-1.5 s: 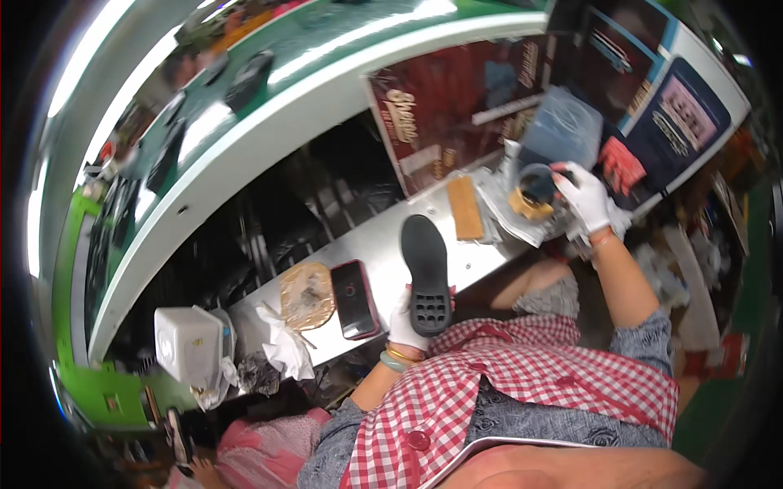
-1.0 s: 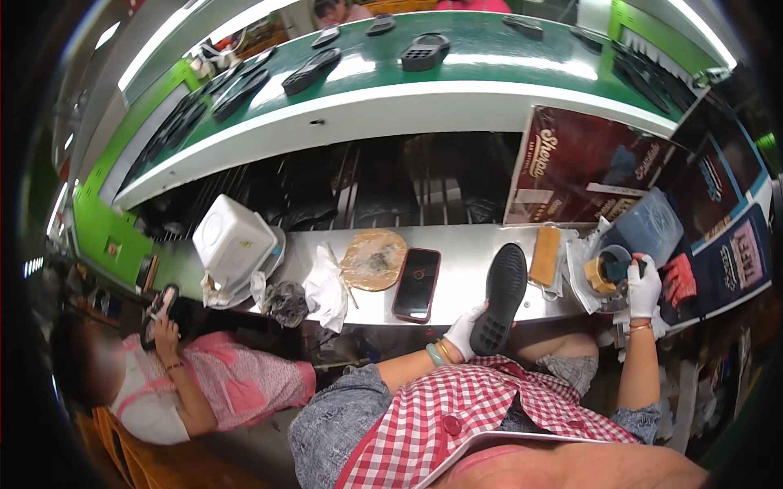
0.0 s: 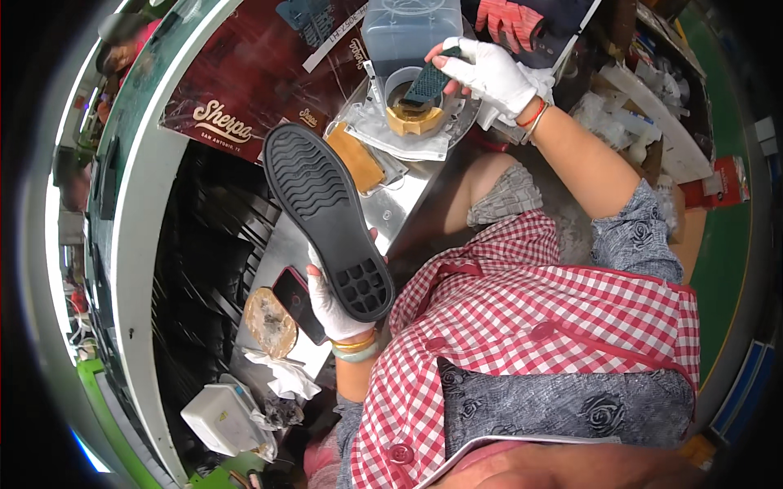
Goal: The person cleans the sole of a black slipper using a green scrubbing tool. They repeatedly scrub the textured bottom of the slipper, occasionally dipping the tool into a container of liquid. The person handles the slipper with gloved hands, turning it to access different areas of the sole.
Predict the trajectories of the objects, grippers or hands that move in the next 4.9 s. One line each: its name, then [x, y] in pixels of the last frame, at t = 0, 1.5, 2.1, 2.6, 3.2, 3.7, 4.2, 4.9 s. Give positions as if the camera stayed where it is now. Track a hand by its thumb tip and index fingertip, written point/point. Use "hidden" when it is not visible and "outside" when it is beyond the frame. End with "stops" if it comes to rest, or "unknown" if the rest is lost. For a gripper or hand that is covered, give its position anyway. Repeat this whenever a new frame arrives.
green scrubbing tool: [429, 82] [355, 202] [356, 219] [364, 243] [372, 278] [356, 312] [345, 335] [394, 228]
black slipper sole: [328, 220] [346, 238] [337, 219] [321, 216] [332, 227] [356, 259] [366, 313] [361, 269]
left hand: [303, 269]/[335, 230] [308, 284]/[355, 237] [299, 268]/[351, 221] [287, 260]/[325, 209] [284, 265]/[323, 212] [289, 269]/[347, 231] [296, 266]/[357, 243] [306, 278]/[348, 259]
right hand: [437, 62]/[428, 61] [356, 168]/[349, 173] [359, 192]/[355, 195] [362, 219]/[360, 221] [374, 257]/[369, 258] [338, 291]/[344, 292] [328, 326]/[333, 324] [403, 191]/[397, 193]

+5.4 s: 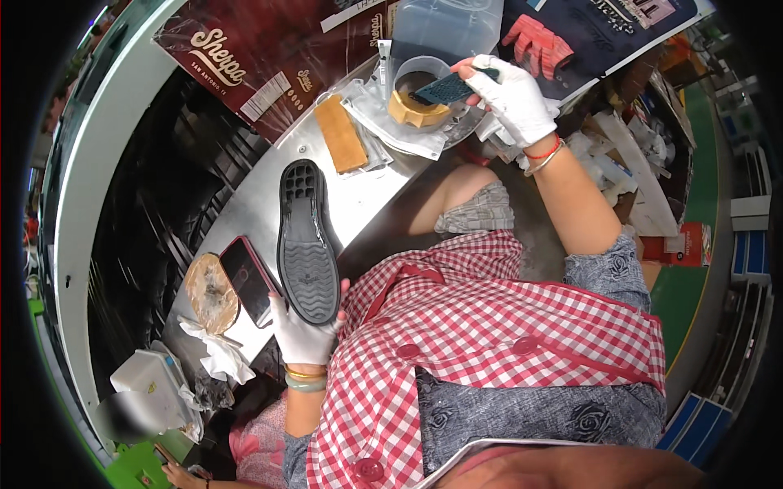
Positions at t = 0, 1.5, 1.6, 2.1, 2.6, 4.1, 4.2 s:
green scrubbing tool: [448, 88] [340, 154] [347, 140] [347, 180] [337, 239] [260, 289] [261, 288]
black slipper sole: [306, 242] [303, 190] [307, 186] [312, 187] [309, 200] [280, 271] [279, 271]
left hand: [270, 291]/[302, 266] [301, 284]/[333, 216] [307, 287]/[338, 219] [300, 275]/[337, 216] [279, 264]/[324, 225] [238, 252]/[270, 251] [237, 252]/[267, 253]
right hand: [459, 70]/[455, 67] [373, 127]/[351, 127] [381, 112]/[359, 113] [373, 147]/[354, 155] [351, 212]/[338, 218] [253, 270]/[260, 275] [254, 268]/[261, 273]

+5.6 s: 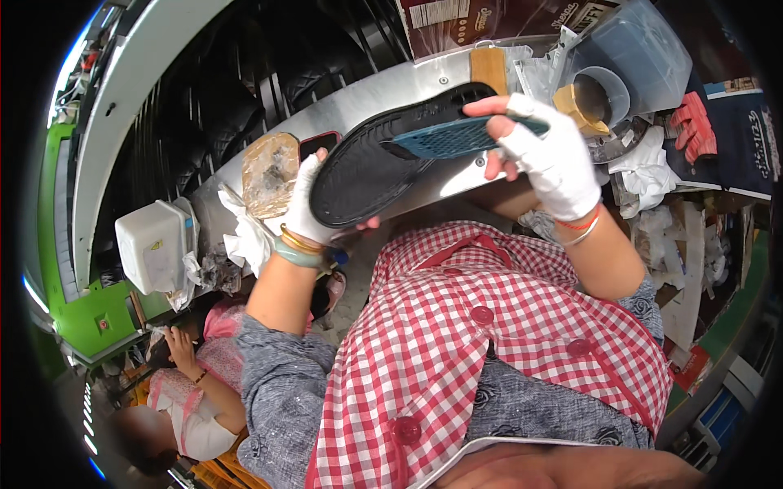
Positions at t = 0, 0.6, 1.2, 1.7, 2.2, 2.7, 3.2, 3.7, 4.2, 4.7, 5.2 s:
green scrubbing tool: [453, 137] [476, 118] [649, 126] [631, 143] [637, 116] [605, 106] [601, 107] [541, 142] [509, 149] [472, 199] [450, 230]
black slipper sole: [391, 154] [396, 134] hidden hidden hidden hidden hidden hidden hidden hidden hidden
black slipper sole: hidden hidden hidden hidden hidden [430, 157] [430, 169] [452, 152] [462, 154] [434, 144] [430, 158]
left hand: [314, 150]/[370, 157] [328, 151]/[384, 144] unknown
right hand: [489, 121]/[467, 114] [511, 112]/[498, 105] [682, 180]/[673, 149] [659, 169]/[647, 147] [672, 134]/[660, 124] [624, 97]/[617, 95] [624, 99]/[612, 98] [591, 125]/[570, 123] [543, 126]/[523, 131] [499, 174]/[486, 180] [474, 210]/[464, 213]

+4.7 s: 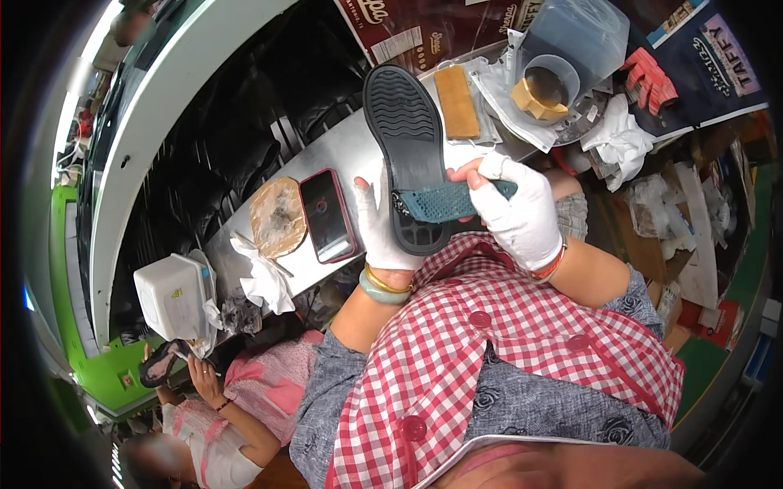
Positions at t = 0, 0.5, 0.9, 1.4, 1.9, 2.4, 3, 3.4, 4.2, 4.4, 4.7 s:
green scrubbing tool: [447, 202] [429, 234] [411, 247] [381, 261] [421, 245] [544, 97] [559, 90] [468, 153] [424, 153] [436, 134] [447, 109]
black slipper sole: [410, 159] [407, 173] [411, 206] [392, 257] [416, 250] [334, 131] [382, 194] [378, 174] [383, 167] [387, 168] [394, 176]
left hand: [349, 183]/[406, 154] [344, 191]/[403, 160] [348, 184]/[423, 179] [357, 173]/[422, 187] [354, 172]/[423, 190] [310, 189]/[331, 156] [340, 231]/[373, 214] [339, 220]/[387, 187] [376, 248]/[414, 191] [382, 258]/[420, 201] [393, 275]/[424, 213]
right hand: [467, 173]/[458, 182] [448, 210]/[441, 215] [407, 216]/[412, 225] [371, 241]/[378, 245] [425, 215]/[424, 220] [590, 82]/[566, 80] [581, 75]/[571, 79] [514, 113]/[492, 124] [458, 126]/[435, 133] [470, 107]/[446, 113] [483, 80]/[457, 88]

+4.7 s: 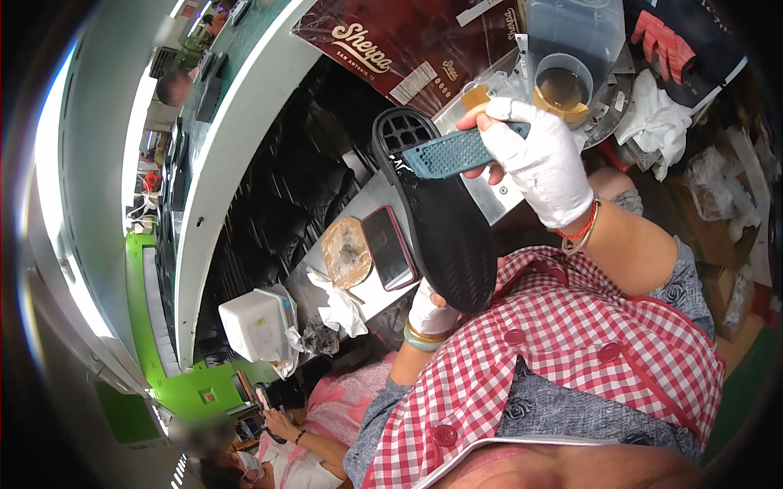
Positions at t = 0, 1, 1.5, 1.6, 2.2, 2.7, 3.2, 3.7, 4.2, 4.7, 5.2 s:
green scrubbing tool: [455, 152] [455, 243] [449, 274] [443, 280] [388, 273] [392, 252] [412, 235] [463, 220] [432, 192] [455, 182] [609, 75]
black slipper sole: [437, 210] [432, 207] [435, 219] [437, 223] [404, 258] [401, 242] [410, 232] [412, 233] [411, 217] [421, 202] [301, 2]
left hand: [441, 300]/[473, 239] [401, 256]/[452, 227] [381, 258]/[447, 234] [378, 259]/[446, 236] [373, 232]/[419, 229] [370, 214]/[404, 226] [366, 209]/[392, 222] [359, 209]/[388, 236] [354, 235]/[403, 217] [372, 224]/[415, 204] [233, 45]/outside
right hand: [479, 117]/[462, 128] [466, 218]/[460, 223] [458, 253]/[452, 255] [453, 259]/[448, 262] [382, 255]/[387, 260] [385, 229]/[393, 234] [408, 211]/[415, 217] [472, 190]/[472, 199] [455, 195]/[442, 181] [470, 174]/[465, 169] [664, 132]/[642, 92]

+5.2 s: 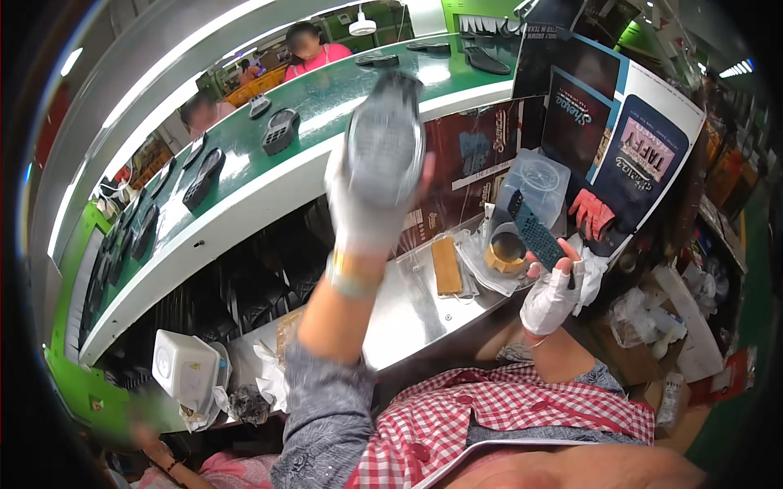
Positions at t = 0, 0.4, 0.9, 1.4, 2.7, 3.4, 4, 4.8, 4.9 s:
green scrubbing tool: [536, 232] [521, 261] [507, 251] [524, 242] [493, 280] [448, 316] [443, 345] [417, 357] [410, 359]
black slipper sole: [385, 141] [410, 77] [410, 77] hidden hidden hidden hidden hidden hidden
black slipper sole: [280, 130] [274, 124] [270, 131] [395, 313] [426, 308] [422, 306] [428, 309] [418, 364] [415, 366]
left hand: [343, 142]/[389, 128] [294, 132]/[269, 128] [262, 140]/[256, 132] [400, 380]/[370, 349] [392, 317]/[429, 312] [376, 318]/[418, 306] [377, 317]/[422, 297] [394, 309]/[438, 320] [397, 310]/[437, 325]
right hand: [563, 260]/[555, 241] [548, 273]/[539, 261] [540, 253]/[532, 246] [532, 229]/[530, 230] [519, 258]/[508, 263] [461, 299]/[454, 304] [455, 329]/[449, 332] [417, 339]/[417, 344] [410, 340]/[411, 348]

